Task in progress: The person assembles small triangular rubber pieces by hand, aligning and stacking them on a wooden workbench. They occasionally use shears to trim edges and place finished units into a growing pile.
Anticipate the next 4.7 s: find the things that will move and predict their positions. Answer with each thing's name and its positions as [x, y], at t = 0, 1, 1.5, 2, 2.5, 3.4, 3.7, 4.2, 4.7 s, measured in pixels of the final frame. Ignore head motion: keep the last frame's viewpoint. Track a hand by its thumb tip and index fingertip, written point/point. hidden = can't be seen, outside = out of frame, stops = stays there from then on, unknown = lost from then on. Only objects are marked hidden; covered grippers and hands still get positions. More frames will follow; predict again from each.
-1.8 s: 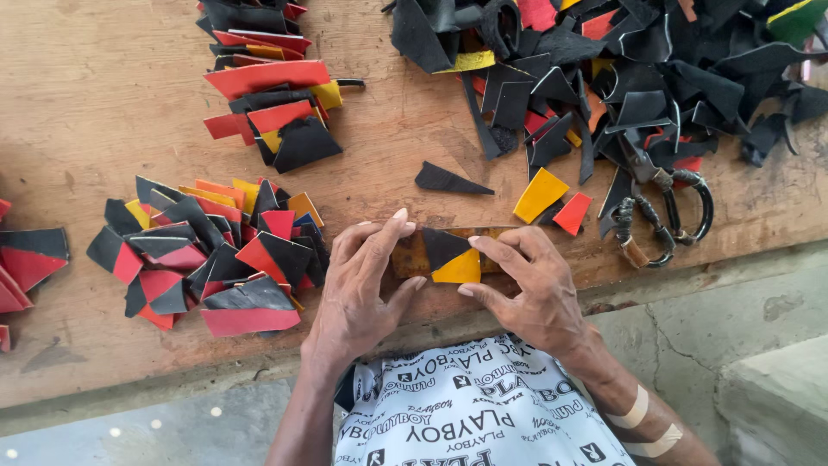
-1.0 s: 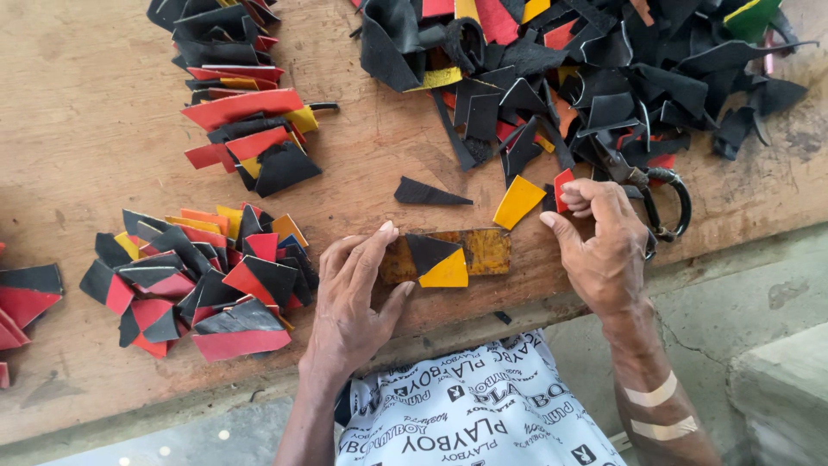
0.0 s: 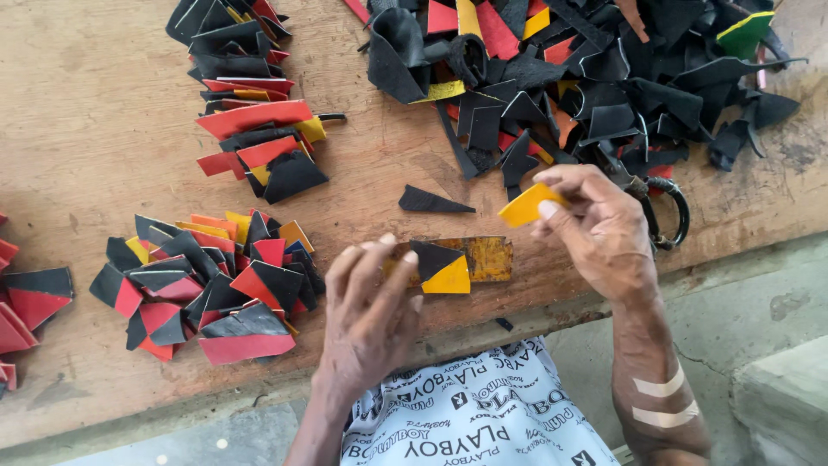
black and yellow rubber piece: [441, 268] [437, 267] [437, 267] [440, 266] [442, 264] [418, 263] [362, 249] [338, 199] [242, 132]
yellow rubber piece: [530, 205] [440, 232] [439, 232] [440, 230] [445, 229] [451, 213] [441, 217] [325, 174] [263, 159]
rusty yellow rectangular plate: [450, 261] [450, 261] [450, 261] [450, 261] [450, 261] [445, 260] [434, 257] stops
left hand: [411, 299]/[410, 257] [420, 297]/[413, 265] [429, 296]/[405, 261] [434, 285]/[406, 266] [447, 286]/[410, 256] [410, 278]/[397, 264] [363, 259]/[336, 212] [289, 266]/[255, 241] [244, 275]/[224, 263]
right hand: [545, 206]/[542, 183] [454, 232]/[454, 212] [454, 225]/[452, 208] [457, 225]/[458, 211] [462, 224]/[462, 209] [464, 211]/[461, 200] [455, 222]/[449, 189] [344, 194]/[357, 170] [250, 157]/[234, 117]

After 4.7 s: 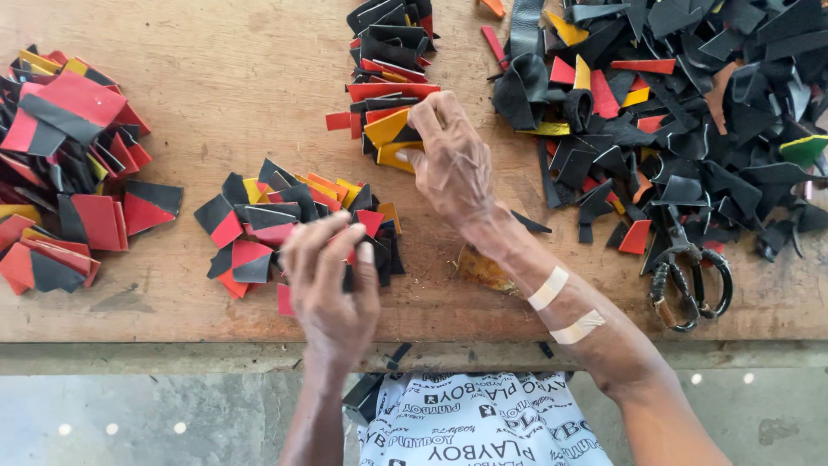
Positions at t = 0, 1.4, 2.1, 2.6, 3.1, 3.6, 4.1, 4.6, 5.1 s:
black and yellow rubber piece: [392, 128] [405, 150] stops
yellow rubber piece: [397, 155] [417, 176] stops
black and orange-red rubber piece: hidden [419, 248] [543, 295] [541, 284] [516, 294] stops
rusty yellow rectangular plate: [498, 271] [498, 271] [498, 271] [498, 271] [513, 286] [507, 291] stops
left hand: [365, 243]/[358, 227] [429, 278]/[401, 199] [444, 283]/[432, 233] [489, 296]/[497, 242] [490, 303]/[496, 245] [479, 303]/[489, 245] stops
right hand: [394, 149]/[406, 113] [425, 235]/[422, 222] [538, 280]/[514, 269] [538, 310]/[553, 258] [507, 320]/[518, 253] [515, 332]/[533, 257] [518, 323]/[531, 256] stops

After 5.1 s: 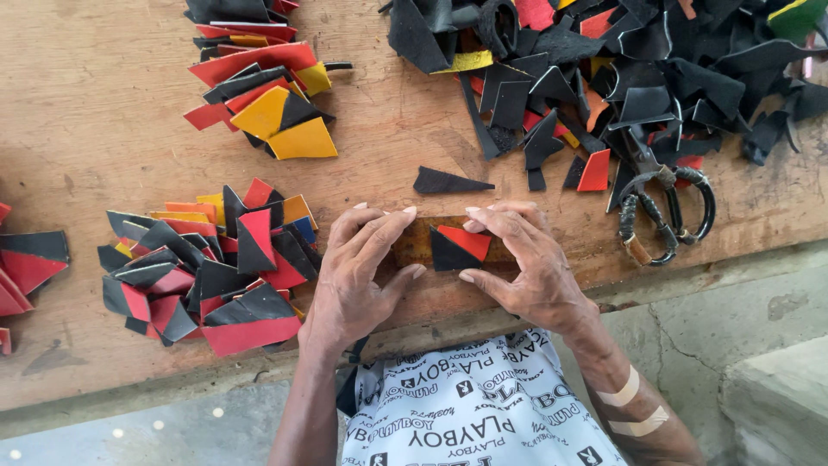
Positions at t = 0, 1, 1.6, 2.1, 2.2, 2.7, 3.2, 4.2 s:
small orange-red rubber piece: [595, 171] [595, 171] [594, 167] hidden hidden hidden [601, 188] hidden
black and orange-red rubber piece: [458, 249] [458, 249] [458, 249] [458, 249] [458, 249] [458, 249] [458, 249] [474, 251]
large crimson rubber piece: [536, 13] [536, 13] [536, 13] [536, 13] [536, 13] [536, 13] [555, 28] [538, 114]
left hand: [418, 272]/[410, 209] [415, 263]/[410, 209] [413, 268]/[409, 212] [412, 272]/[406, 214] [414, 272]/[408, 214] [416, 270]/[410, 212] [412, 273]/[407, 216] [445, 272]/[468, 224]
right hand: [463, 281]/[471, 207] [612, 181]/[632, 148] [564, 171]/[592, 123] [566, 165]/[582, 129] [578, 163]/[599, 128] [588, 118]/[629, 72] [563, 42]/[577, 18] [541, 129]/[555, 85]

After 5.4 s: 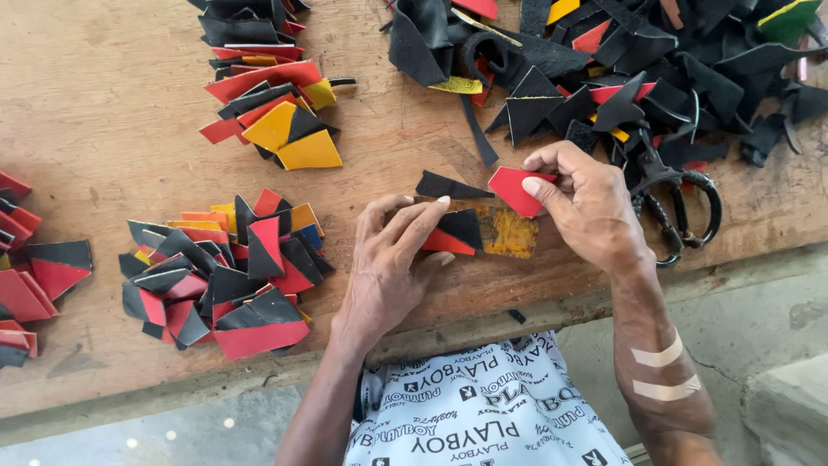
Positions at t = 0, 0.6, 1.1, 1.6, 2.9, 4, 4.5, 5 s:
black and orange-red rubber piece: [453, 233] [461, 245] [460, 247] [464, 248] [465, 249] [465, 251] [498, 233] [472, 247]
large crimson rubber piece: [520, 190] [515, 192] [515, 191] [511, 194] [590, 147] stops
left hand: [445, 261]/[443, 198] [445, 278]/[452, 225] [446, 280]/[444, 213] [446, 276]/[444, 234] [424, 249]/[410, 208] [453, 280]/[451, 217] [438, 262]/[433, 209] [426, 254]/[436, 222]
right hand: [526, 181]/[529, 164] [521, 182]/[523, 165] [522, 181]/[523, 167] [520, 195]/[513, 173] [606, 131]/[604, 117] [585, 143]/[602, 114] [507, 231]/[498, 200] [491, 243]/[496, 230]

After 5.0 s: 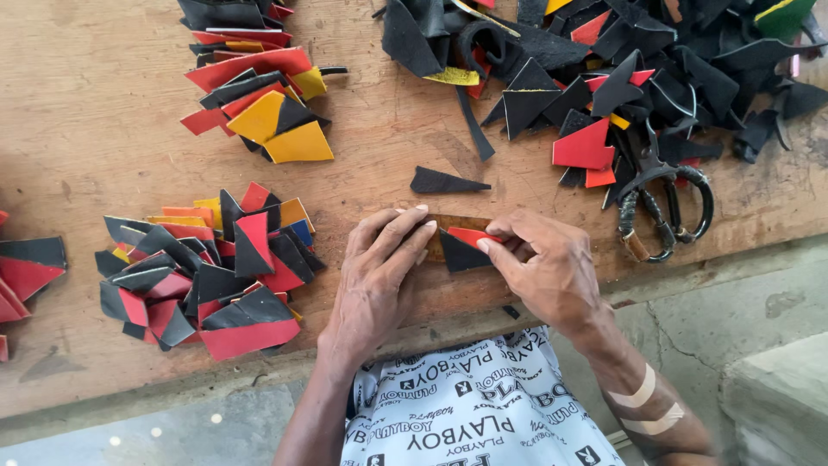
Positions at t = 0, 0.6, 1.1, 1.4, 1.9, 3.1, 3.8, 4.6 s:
small orange-red rubber piece: [600, 176] [600, 176] [600, 176] [600, 176] [600, 176] [585, 171] [568, 170] [544, 168]
large crimson rubber piece: [582, 148] [582, 148] [582, 148] [582, 148] [582, 148] [582, 148] [546, 173] [524, 181]
left hand: [420, 256]/[431, 224] [430, 260]/[427, 219] [425, 260]/[445, 237] [441, 274]/[446, 243] [444, 276]/[453, 249] [438, 273]/[446, 246] [439, 276]/[448, 248] [445, 284]/[452, 255]
right hand: [487, 245]/[492, 232] [476, 242]/[485, 238] [481, 238]/[484, 212] [545, 224]/[550, 190] [550, 251]/[569, 227] [600, 176]/[605, 163] [523, 159]/[528, 131] [510, 16]/outside

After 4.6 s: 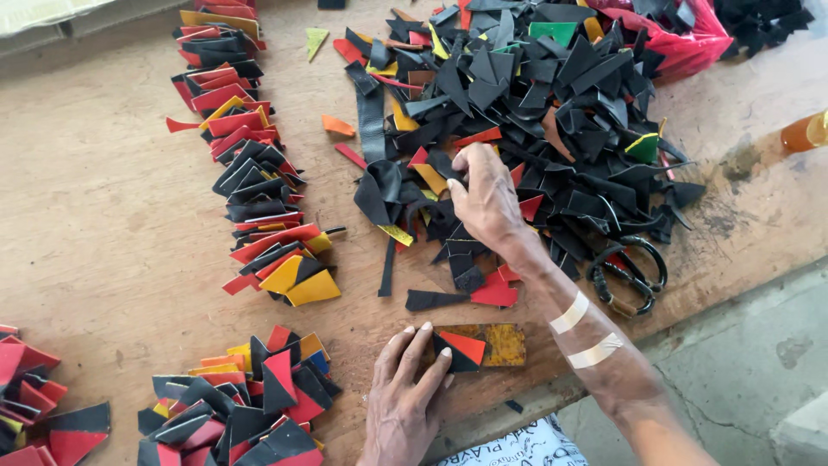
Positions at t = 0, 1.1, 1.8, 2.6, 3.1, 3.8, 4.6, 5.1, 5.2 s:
black rubber piece: hidden [458, 317] [451, 321] [447, 323] stops
left hand: [447, 381]/[447, 354] [439, 380]/[440, 352] [440, 379]/[440, 352] [437, 398]/[440, 351] [434, 378]/[436, 350] [434, 372]/[437, 338] [435, 381]/[436, 338] [451, 378]/[444, 347] [451, 378]/[446, 351]
right hand: [447, 178]/[460, 159] [472, 317]/[462, 302] [460, 320]/[454, 307] [452, 332]/[451, 310] [457, 343]/[437, 316] [451, 308]/[440, 297] [469, 340]/[461, 319] [471, 331]/[458, 316] [473, 325]/[457, 315]

